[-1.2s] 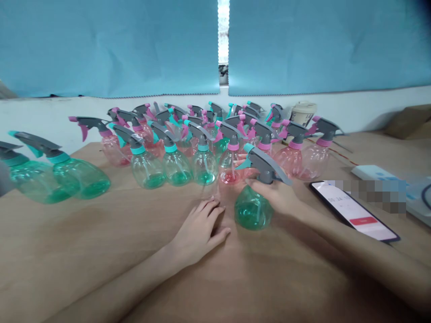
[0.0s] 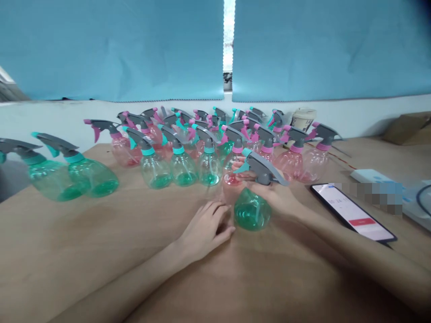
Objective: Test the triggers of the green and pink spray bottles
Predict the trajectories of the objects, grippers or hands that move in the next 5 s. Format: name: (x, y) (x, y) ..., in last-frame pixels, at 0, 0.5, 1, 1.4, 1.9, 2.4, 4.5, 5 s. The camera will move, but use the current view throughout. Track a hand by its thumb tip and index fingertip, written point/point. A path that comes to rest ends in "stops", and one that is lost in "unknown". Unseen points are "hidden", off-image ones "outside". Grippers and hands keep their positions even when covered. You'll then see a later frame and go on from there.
green spray bottle with grey and teal trigger: (255, 196) (186, 221) (77, 224) (106, 187) (113, 177) (114, 174) (122, 166) (122, 166)
green spray bottle with grey and teal trigger: (154, 162) (154, 162) (154, 162) (152, 168) (160, 168) (157, 169) (267, 205) (262, 207)
left hand: (233, 229)/(233, 209) (196, 255)/(183, 210) (103, 224)/(91, 205) (119, 192)/(105, 178) (124, 181)/(112, 172) (121, 178)/(106, 167) (240, 222)/(237, 197) (234, 221)/(232, 200)
right hand: (246, 183)/(240, 163) (173, 208)/(170, 184) (57, 233)/(67, 186) (114, 146)/(120, 133) (130, 145)/(139, 137) (121, 149)/(130, 141) (271, 192)/(285, 189) (260, 194)/(256, 185)

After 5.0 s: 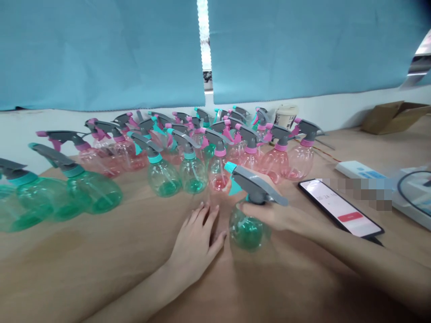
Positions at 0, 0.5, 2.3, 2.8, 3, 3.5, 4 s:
right hand: (245, 205)/(239, 195) (238, 195)/(238, 190) (236, 195)/(235, 192) unknown

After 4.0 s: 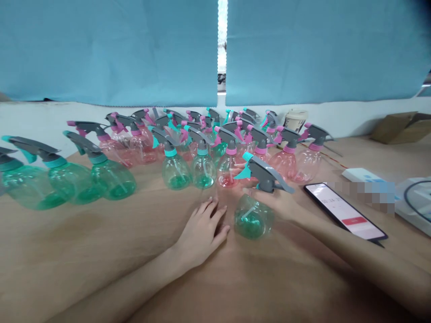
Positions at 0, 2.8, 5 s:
right hand: (247, 190)/(244, 184) (249, 192)/(257, 200) (249, 192)/(251, 193)

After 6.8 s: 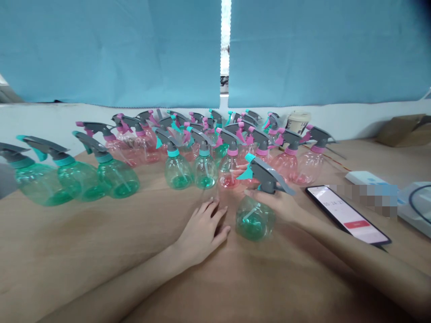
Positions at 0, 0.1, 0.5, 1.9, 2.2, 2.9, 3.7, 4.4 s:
green spray bottle with grey and teal trigger: (259, 205) (259, 205) (259, 205) (246, 204) (215, 208) (139, 191) (144, 175) (140, 173)
left hand: (228, 228)/(227, 209) (228, 228)/(227, 209) (228, 228)/(228, 209) (228, 234)/(229, 206) (223, 248)/(206, 198) (138, 216)/(128, 193) (140, 217)/(139, 202) (140, 217)/(142, 202)
right hand: (246, 192)/(256, 195) (246, 192)/(258, 196) (247, 191)/(251, 194) (237, 189)/(236, 186) (200, 194)/(197, 187) (119, 191)/(134, 181) (130, 169)/(141, 158) (168, 175)/(180, 162)

